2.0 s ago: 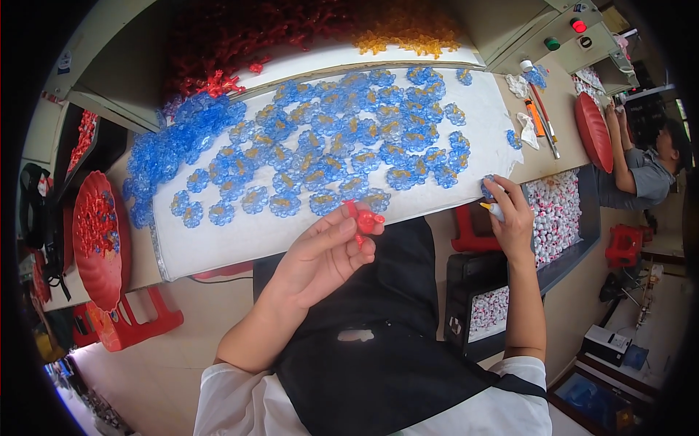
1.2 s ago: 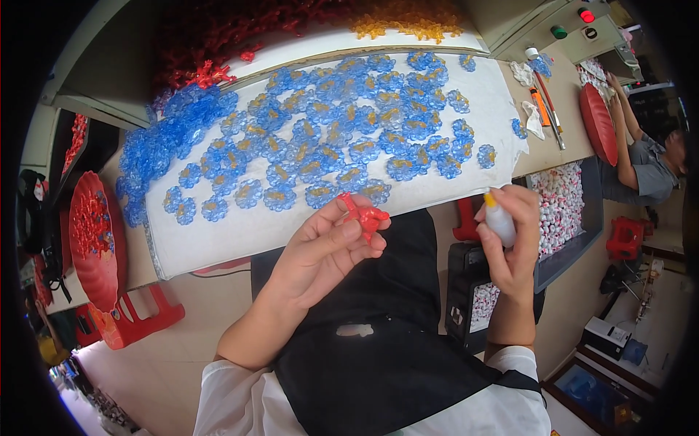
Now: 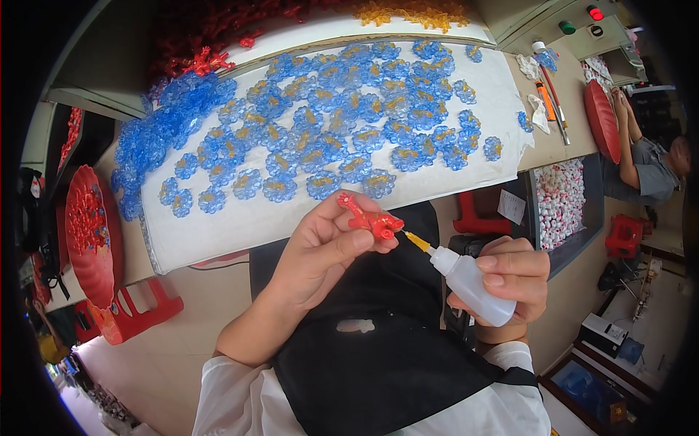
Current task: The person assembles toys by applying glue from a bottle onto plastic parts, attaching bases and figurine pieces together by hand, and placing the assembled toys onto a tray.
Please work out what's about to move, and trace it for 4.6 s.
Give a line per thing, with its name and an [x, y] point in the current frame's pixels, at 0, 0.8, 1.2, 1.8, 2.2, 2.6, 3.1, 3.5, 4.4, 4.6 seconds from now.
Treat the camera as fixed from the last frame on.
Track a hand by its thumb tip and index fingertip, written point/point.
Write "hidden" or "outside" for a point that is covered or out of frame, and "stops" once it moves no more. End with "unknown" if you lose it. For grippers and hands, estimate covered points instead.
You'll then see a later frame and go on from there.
glue bottle with yellow nozzle: [475, 287] [525, 210] [501, 190] [499, 259] [488, 269] [483, 269] [485, 286] [486, 294] [474, 287] [474, 279]
red plastic figurine: [375, 222] [361, 215] [364, 213] [401, 231] [405, 241] [406, 241] [409, 244] [415, 244] [408, 238] [408, 229]
blue flower-shaped base: [493, 148] [493, 148] [489, 151] [455, 250] [437, 260] [435, 256] [432, 271] [434, 275] [424, 270] [423, 260]
left hand: [365, 237]/[373, 207] [348, 226]/[363, 201] [353, 219]/[361, 194] [393, 237]/[401, 217] [403, 251]/[413, 231] [405, 257]/[411, 233] [409, 257]/[416, 238] [416, 254]/[422, 242] [415, 263]/[422, 232] [414, 254]/[421, 229]
right hand: [436, 302]/[484, 280] [505, 207]/[526, 199] [500, 183]/[493, 159] [459, 251]/[461, 231] [448, 259]/[444, 243] [440, 257]/[442, 238] [444, 268]/[440, 251] [448, 275]/[444, 258] [443, 264]/[438, 252] [441, 259]/[436, 245]

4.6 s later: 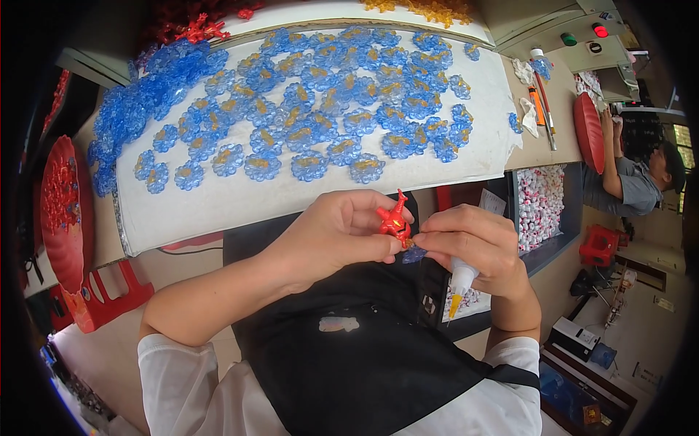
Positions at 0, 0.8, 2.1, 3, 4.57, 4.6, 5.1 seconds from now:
glue bottle with yellow nozzle: [462, 276] [357, 269] [465, 232] [453, 201] [480, 289] [484, 289] [464, 277]
red plastic figurine: [394, 221] [262, 221] hidden hidden hidden hidden hidden
red plastic figurine: hidden hidden hidden [306, 112] [365, 216] stops
blue flower-shaped base: [412, 254] [260, 272] hidden hidden hidden hidden hidden
left hand: [401, 248]/[407, 222] [275, 255]/[281, 212] [184, 42]/[202, 16] [331, 121]/[340, 112] [364, 234]/[370, 200] stops
right hand: [427, 254]/[425, 239] [321, 239]/[303, 230] [425, 219]/[436, 204] [444, 215]/[455, 166] [430, 314]/[487, 275] [432, 315]/[496, 278] [424, 301]/[477, 265]

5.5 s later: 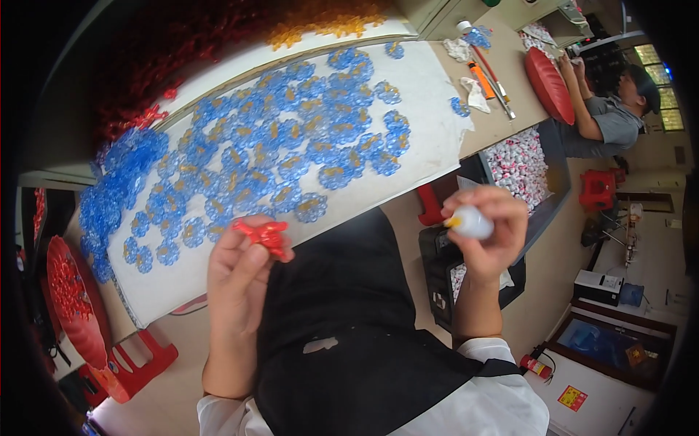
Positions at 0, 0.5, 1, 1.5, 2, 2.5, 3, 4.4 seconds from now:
glue bottle with yellow nozzle: [472, 222] [418, 113] [451, 187] [459, 240] [443, 260] [440, 252] [440, 276] [425, 273]
red plastic figurine: [265, 237] [268, 237] [302, 226] [336, 247] [346, 265] [349, 267] [352, 266] [349, 248]
blue flower-shaped base: [387, 93] [402, 93] [440, 159] [421, 238] [376, 284] [380, 282] [377, 293] [364, 281]
left hand: [258, 251]/[265, 221] [265, 252]/[265, 225] [296, 234]/[300, 208] [330, 256]/[337, 232] [342, 275]/[352, 251] [347, 279]/[358, 254] [355, 280]/[364, 259] [357, 277]/[365, 246]
right hand: [445, 229]/[478, 203] [418, 116]/[405, 99] [447, 181]/[440, 157] [425, 237]/[424, 220] [393, 275]/[395, 263] [392, 274]/[395, 260] [393, 287]/[388, 268] [388, 272]/[372, 262]

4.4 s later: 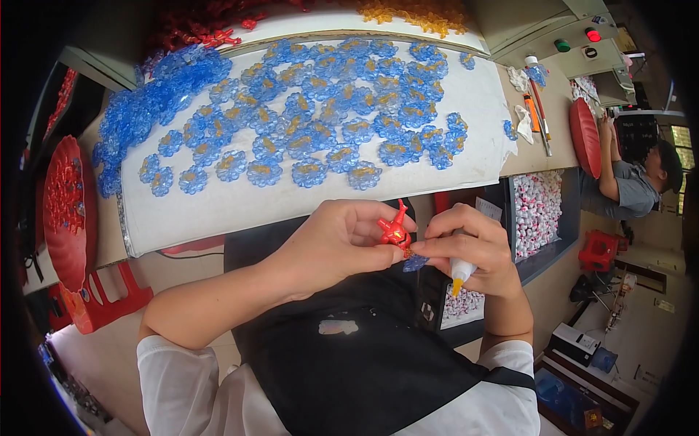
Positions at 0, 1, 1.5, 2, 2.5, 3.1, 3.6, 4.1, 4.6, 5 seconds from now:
glue bottle with yellow nozzle: [462, 269] [393, 230] [432, 235] [442, 237] [462, 240] [492, 234] [503, 273] [468, 288] [477, 290] [467, 281]
red plastic figurine: [394, 230] [45, 261] [61, 207] hidden hidden hidden hidden hidden hidden hidden
red plastic figurine: hidden hidden hidden [254, 21] [259, 27] [340, 131] [368, 225] [364, 227] [368, 229] [371, 229]
blue flower-shaped base: [414, 262] [52, 251] hidden hidden hidden hidden hidden hidden hidden hidden
left hand: [398, 259]/[408, 232] [51, 262]/[43, 250] [61, 224]/[54, 206] [152, 75]/[165, 48] [249, 29]/[258, 22] [320, 134]/[336, 122] [371, 240]/[368, 211] [367, 244]/[370, 212] stops
right hand: [424, 262]/[418, 247] [351, 218]/[344, 200] [394, 221]/[396, 201] [400, 241]/[409, 209] [449, 248]/[470, 215] [478, 250]/[498, 212] [489, 313]/[515, 257] [423, 312]/[479, 279] [432, 315]/[491, 283] [429, 307]/[477, 270]

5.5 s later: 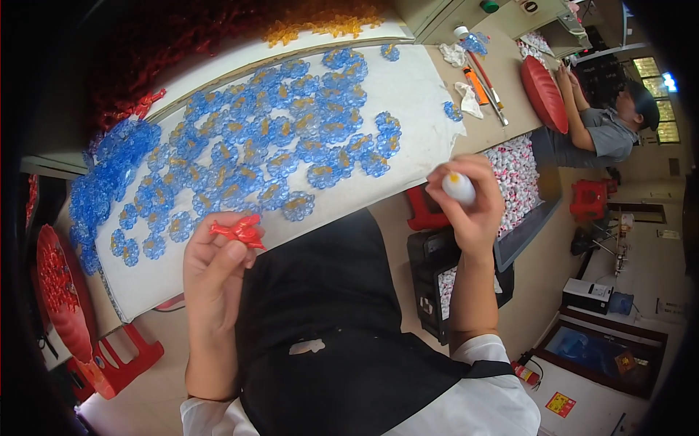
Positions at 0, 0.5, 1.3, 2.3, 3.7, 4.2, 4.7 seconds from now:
glue bottle with yellow nozzle: [459, 187] [426, 167] [453, 219] [426, 275] [414, 295] [408, 283] [405, 282]
red plastic figurine: [240, 231] [247, 234] [300, 242] [337, 264] [351, 256] [347, 246] [346, 248]
blue flower-shaped base: [388, 143] [399, 146] [421, 198] [359, 282] [358, 291] [352, 283] [348, 284]
left hand: [240, 243]/[241, 216] [248, 247]/[247, 220] [301, 258]/[301, 230] [337, 277]/[344, 249] [356, 269]/[362, 252] [350, 272]/[356, 244] [349, 271]/[357, 247]
right hand: [432, 190]/[450, 173] [424, 164]/[407, 145] [431, 206]/[430, 196] [379, 272]/[376, 261] [394, 277]/[378, 268] [384, 270]/[371, 262] [379, 274]/[365, 264]

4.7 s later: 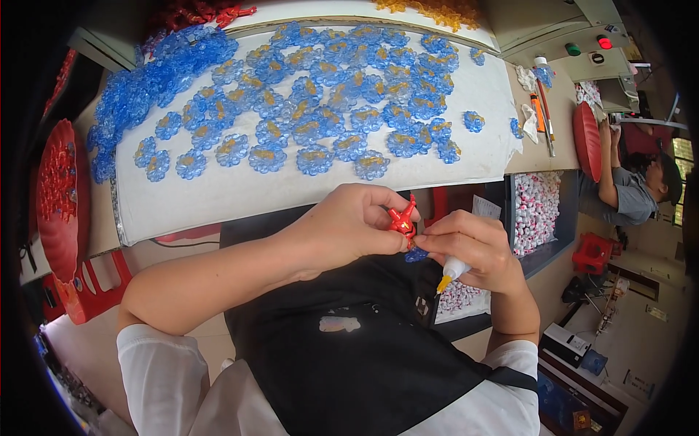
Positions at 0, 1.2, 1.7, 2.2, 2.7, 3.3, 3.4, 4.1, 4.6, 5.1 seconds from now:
glue bottle with yellow nozzle: [455, 267] [439, 261] [470, 201] [478, 215] [482, 221] [471, 229] [470, 230] [518, 258] [477, 273] [498, 277]
red plastic figurine: [402, 221] [385, 206] [34, 245] [53, 207] hidden hidden hidden hidden hidden hidden
red plastic figurine: hidden hidden hidden hidden [238, 8] [257, 10] [259, 9] [386, 178] [390, 194] [392, 193]
blue flower-shaped base: [415, 254] [398, 238] [40, 231] hidden hidden hidden hidden hidden hidden hidden
left hand: [405, 244]/[414, 223] [382, 231]/[396, 204] [42, 247]/[32, 238] [58, 220]/[48, 212] [161, 57]/[167, 32] [242, 18]/outside [247, 16]/outside [380, 191]/[384, 167] [388, 211]/[387, 184] [388, 210]/[387, 184]
right hand: [429, 255]/[424, 240] [414, 237]/[403, 227] [441, 186]/[442, 168] [453, 196]/[457, 177] [463, 223]/[492, 197] [453, 234]/[474, 208] [451, 236]/[471, 208] [499, 290]/[530, 241] [436, 294]/[492, 262] [453, 299]/[509, 268]

